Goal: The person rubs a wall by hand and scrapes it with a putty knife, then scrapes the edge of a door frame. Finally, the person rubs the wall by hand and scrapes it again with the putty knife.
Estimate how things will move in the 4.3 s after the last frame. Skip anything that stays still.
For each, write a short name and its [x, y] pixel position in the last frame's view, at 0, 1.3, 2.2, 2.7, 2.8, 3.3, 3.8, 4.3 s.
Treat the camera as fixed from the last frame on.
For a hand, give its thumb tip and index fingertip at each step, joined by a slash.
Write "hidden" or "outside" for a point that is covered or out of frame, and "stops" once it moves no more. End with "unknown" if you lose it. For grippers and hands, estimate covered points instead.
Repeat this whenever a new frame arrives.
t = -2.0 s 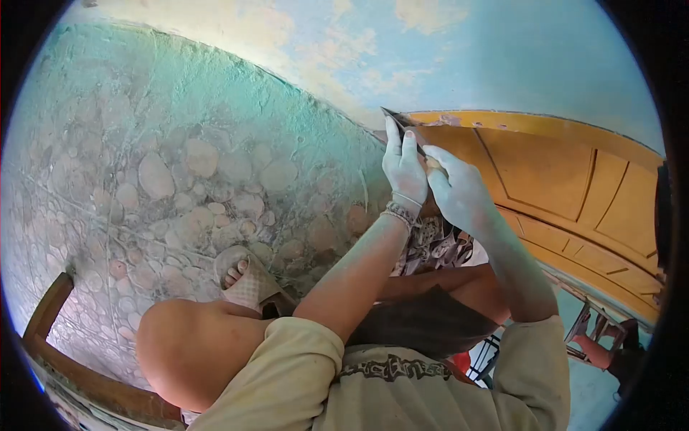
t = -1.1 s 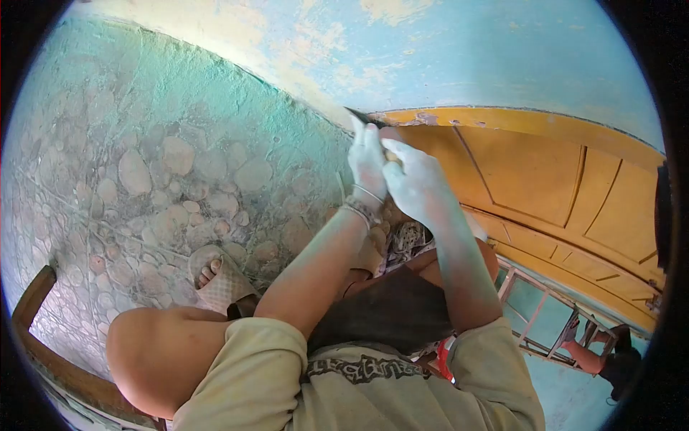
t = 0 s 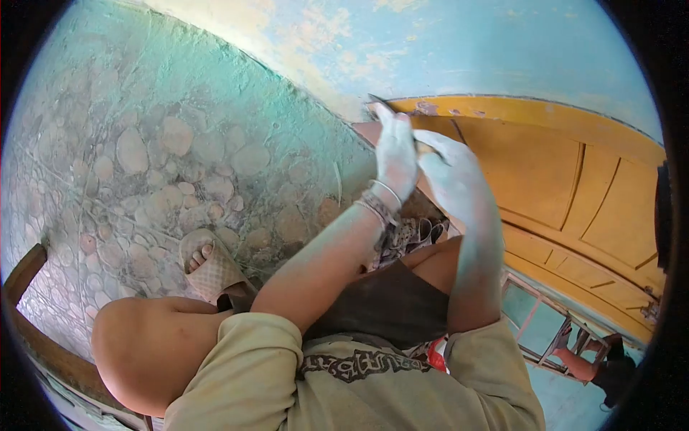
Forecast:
putty knife with wooden handle: [407, 129] [414, 136] [431, 130] [459, 130] [447, 131] [491, 144] [477, 145] [450, 132]
left hand: [398, 117]/[374, 104] [410, 121]/[389, 108] [437, 114]/[402, 102] [456, 117]/[415, 100] [450, 113]/[410, 98] [487, 131]/[441, 99] [477, 131]/[432, 101] [458, 122]/[417, 99]
right hand: [428, 153]/[416, 137] [439, 160]/[429, 144] [471, 163]/[451, 140] [496, 173]/[478, 143] [491, 173]/[473, 143] [523, 187]/[504, 158] [516, 184]/[494, 161] [498, 169]/[477, 149]

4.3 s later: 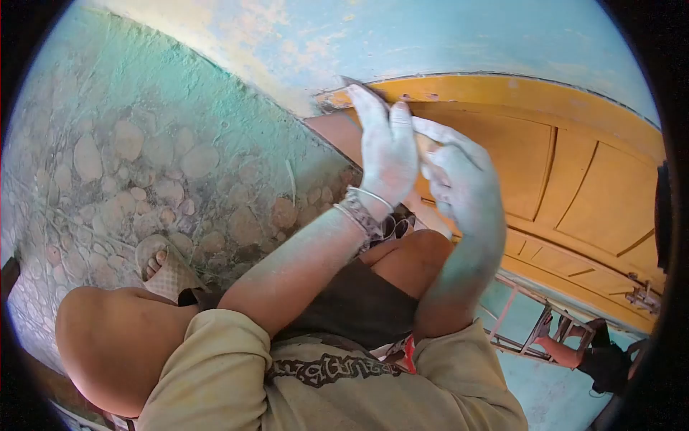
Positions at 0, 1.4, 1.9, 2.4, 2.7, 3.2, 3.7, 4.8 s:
putty knife with wooden handle: [396, 116] [374, 113] [328, 110] [341, 109] [333, 112] [311, 110] [331, 100] [294, 87]
left hand: [407, 106]/[362, 85] [370, 102]/[335, 85] [336, 98]/[326, 86] [332, 93]/[324, 83] [325, 95]/[320, 82] [318, 99]/[304, 87] [319, 89]/[294, 76] [307, 75]/[292, 59]
right hand: [452, 154]/[428, 133] [396, 137]/[377, 129] [347, 121]/[337, 113] [342, 117]/[327, 109] [344, 128]/[328, 118] [332, 123]/[319, 115] [343, 115]/[327, 101] [308, 108]/[296, 96]

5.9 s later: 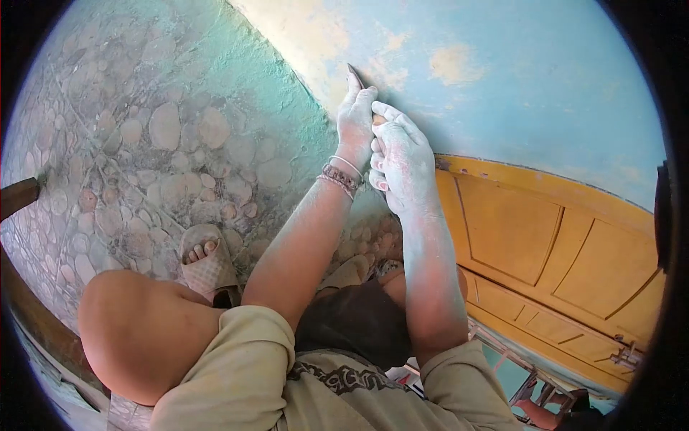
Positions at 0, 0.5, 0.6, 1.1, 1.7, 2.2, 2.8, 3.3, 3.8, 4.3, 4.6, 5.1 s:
putty knife with wooden handle: [370, 102] [344, 91] [354, 92] [373, 114] [359, 74] [341, 71] [331, 84] [238, 72] [266, 70] [340, 95] [279, 212] [291, 157]
left hand: [369, 92]/[353, 74] [353, 85]/[339, 72] [355, 85]/[339, 69] [378, 108]/[362, 87] [369, 74]/[357, 55] [347, 87]/[342, 74] [323, 89]/[334, 88] [230, 80]/[255, 71] [258, 75]/[280, 69] [314, 91]/[305, 98] [291, 102]/[286, 93] [305, 103]/[300, 94]
right hand: [379, 123]/[369, 109] [351, 112]/[349, 98] [354, 110]/[351, 97] [384, 150]/[381, 130] [364, 93]/[359, 80] [315, 100]/[322, 93] [332, 125]/[337, 103] [253, 104]/[251, 80] [287, 109]/[284, 86] [354, 115]/[357, 123] [336, 222]/[337, 217] [327, 185]/[333, 185]

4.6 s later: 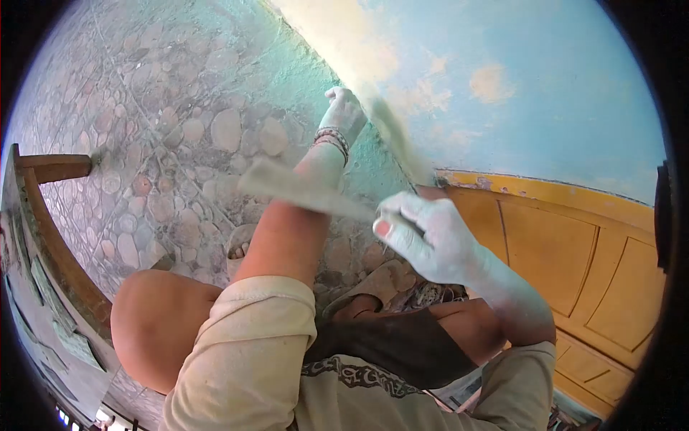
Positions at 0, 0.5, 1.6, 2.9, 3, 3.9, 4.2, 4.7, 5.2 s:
putty knife with wooden handle: [334, 204] [347, 160] [365, 145] [381, 94] [376, 74] [488, 232] [402, 161] [373, 121] [373, 146]
left hand: [347, 118]/[342, 110] [360, 120]/[355, 112] [362, 117]/[359, 112] [357, 97]/[353, 101] [353, 92]/[358, 99] [422, 256]/[466, 227] [361, 197]/[388, 168] [342, 160]/[363, 132] [347, 172]/[366, 145]
right hand: [384, 215]/[385, 215] [378, 186]/[383, 190] [383, 174]/[392, 183] [400, 119]/[412, 127] [393, 106]/[402, 109] [344, 145]/[341, 143] [339, 143]/[337, 140] [341, 138]/[339, 136] [333, 136]/[335, 135]

